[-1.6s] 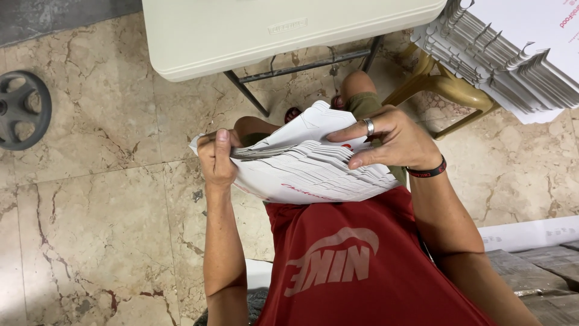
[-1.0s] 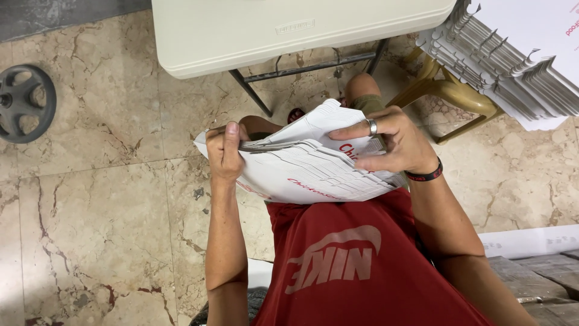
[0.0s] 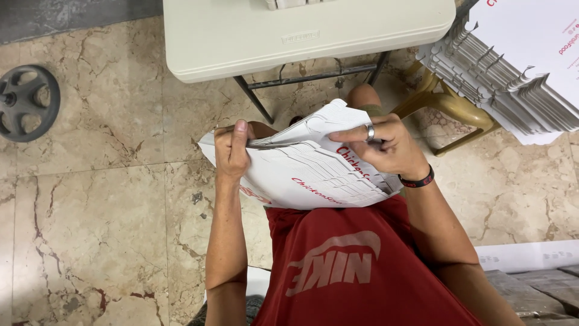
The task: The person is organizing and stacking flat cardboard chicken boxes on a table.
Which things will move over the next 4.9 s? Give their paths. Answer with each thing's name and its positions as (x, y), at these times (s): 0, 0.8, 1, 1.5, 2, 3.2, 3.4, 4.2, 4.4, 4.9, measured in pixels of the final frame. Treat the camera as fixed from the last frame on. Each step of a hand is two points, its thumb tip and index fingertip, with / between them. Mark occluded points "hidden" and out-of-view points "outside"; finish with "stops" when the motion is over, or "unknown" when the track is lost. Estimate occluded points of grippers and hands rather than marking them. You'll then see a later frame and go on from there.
thick stack of flat white chicken boxes: (306, 160) (306, 159) (305, 158) (304, 158) (303, 156) (298, 158) (294, 156) stops
left hand: (241, 123)/(255, 149) (240, 121)/(254, 148) (242, 121)/(255, 147) (243, 121)/(251, 149) (246, 120)/(253, 150) (247, 118)/(255, 147) (249, 117)/(250, 148) (250, 117)/(249, 147) (251, 115)/(249, 147) (253, 113)/(251, 146)
right hand: (346, 149)/(332, 136) (339, 158)/(336, 133) (341, 137)/(334, 123) (337, 169)/(329, 129) (338, 132)/(331, 125) (331, 139)/(325, 124) (334, 134)/(316, 129) (325, 149)/(320, 127) (325, 138)/(321, 128) (319, 164)/(312, 126)

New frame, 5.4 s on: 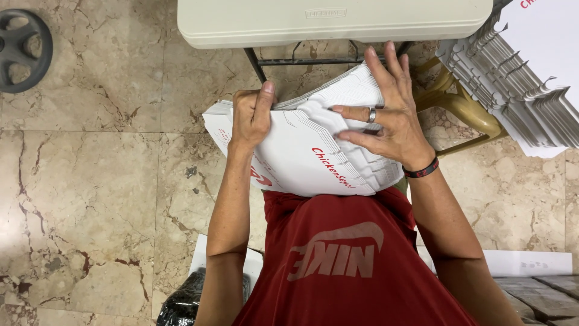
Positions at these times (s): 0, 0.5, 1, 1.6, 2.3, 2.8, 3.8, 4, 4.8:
thick stack of flat white chicken boxes: (306, 138) (306, 137) (306, 137) (316, 134) (326, 145) (323, 178) (332, 134) (330, 132) (336, 131)
thin bunch of flat white chicken boxes: hidden hidden hidden hidden (326, 139) (382, 68) outside outside outside
left hand: (270, 87)/(263, 121) (274, 85)/(263, 120) (275, 87)/(262, 120) (299, 60)/(289, 95) (393, 88)/(396, 72) outside (280, 96)/(276, 81) (250, 102)/(236, 89) (289, 98)/(278, 108)
right hand: (336, 134)/(334, 108) (338, 140)/(326, 114) (333, 143)/(328, 116) (353, 125)/(356, 103) (380, 128)/(417, 89) (482, 130)/(436, 106) outside outside (397, 101)/(413, 110)

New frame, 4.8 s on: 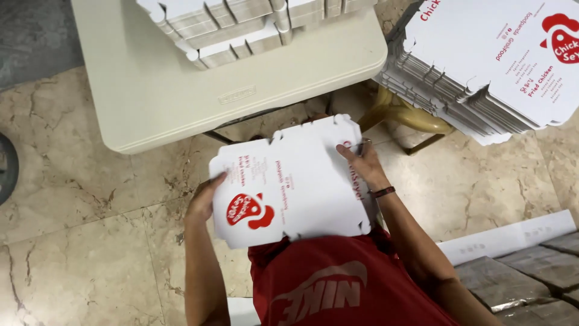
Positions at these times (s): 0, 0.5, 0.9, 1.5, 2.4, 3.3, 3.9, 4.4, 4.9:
thick stack of flat white chicken boxes: (291, 184) (273, 143) (213, 0) outside outside outside outside stops
left hand: (232, 174)/(229, 181) (157, 186)/(139, 179) (88, 70)/(32, 38) (114, 86)/(52, 56) (131, 89)/(79, 71) outside outside outside unknown
right hand: (335, 145)/(357, 143) (376, 124)/(392, 105) outside outside outside outside outside outside outside

